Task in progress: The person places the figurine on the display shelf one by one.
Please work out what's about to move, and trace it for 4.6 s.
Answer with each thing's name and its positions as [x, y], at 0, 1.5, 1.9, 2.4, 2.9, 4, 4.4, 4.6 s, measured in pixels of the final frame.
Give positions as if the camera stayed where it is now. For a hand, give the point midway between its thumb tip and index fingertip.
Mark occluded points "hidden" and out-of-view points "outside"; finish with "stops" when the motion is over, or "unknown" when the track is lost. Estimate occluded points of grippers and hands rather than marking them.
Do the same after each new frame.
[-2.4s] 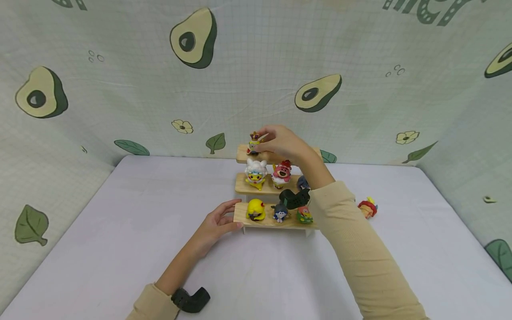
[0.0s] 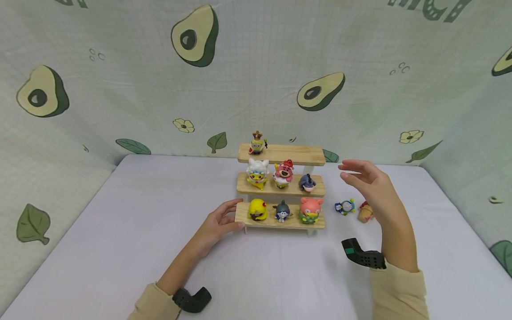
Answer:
blue Doraemon figurine with teal hat: [346, 207] [346, 207] [344, 209] [344, 210] [343, 210] [349, 192] [354, 179] [356, 171]
right hand: [347, 167] [346, 203] [345, 210] [348, 214] [346, 214] [354, 195] [362, 181] [361, 174]

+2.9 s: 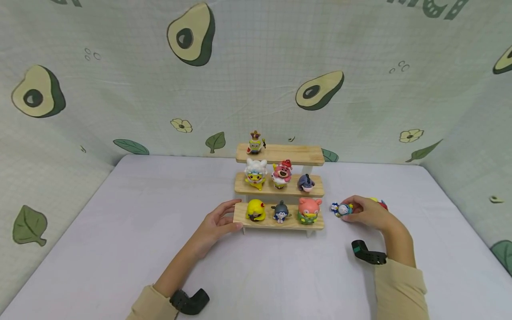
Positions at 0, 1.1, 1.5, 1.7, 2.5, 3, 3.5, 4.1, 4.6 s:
blue Doraemon figurine with teal hat: [342, 210] [349, 192] [353, 179] [355, 171] [321, 136] [300, 138] [288, 143] [282, 146] [282, 146]
right hand: [345, 214] [353, 195] [361, 181] [361, 174] [325, 135] [302, 137] [290, 140] [284, 144] [284, 143]

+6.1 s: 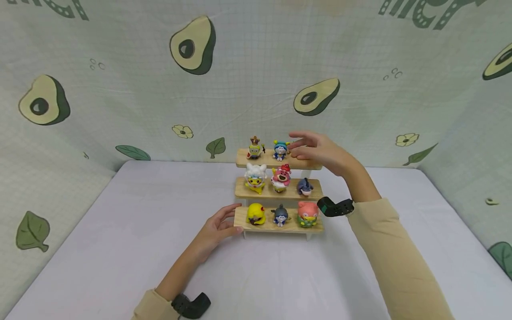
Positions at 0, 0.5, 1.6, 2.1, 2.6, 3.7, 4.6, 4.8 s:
green alien figurine in red outfit: hidden [377, 214] [377, 214] [377, 214] [376, 213] [370, 213] [369, 205] [369, 199]
right hand: [293, 142] [335, 152] [389, 191] [388, 205] [385, 211] [379, 212] [374, 203] [374, 198]

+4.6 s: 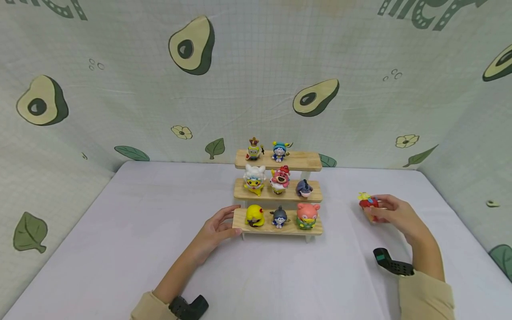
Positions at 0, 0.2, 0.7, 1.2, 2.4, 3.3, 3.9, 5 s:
green alien figurine in red outfit: [369, 206] [369, 201] [367, 189] [360, 178] [324, 152] [309, 145] stops
right hand: [374, 204] [374, 199] [374, 190] [368, 181] [327, 151] [313, 145] [312, 147] [309, 159]

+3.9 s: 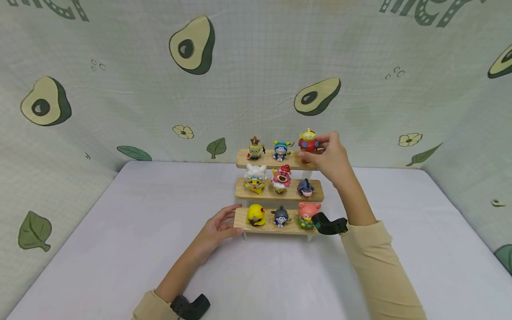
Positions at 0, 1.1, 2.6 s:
right hand: [313, 146] [310, 158] [308, 156]

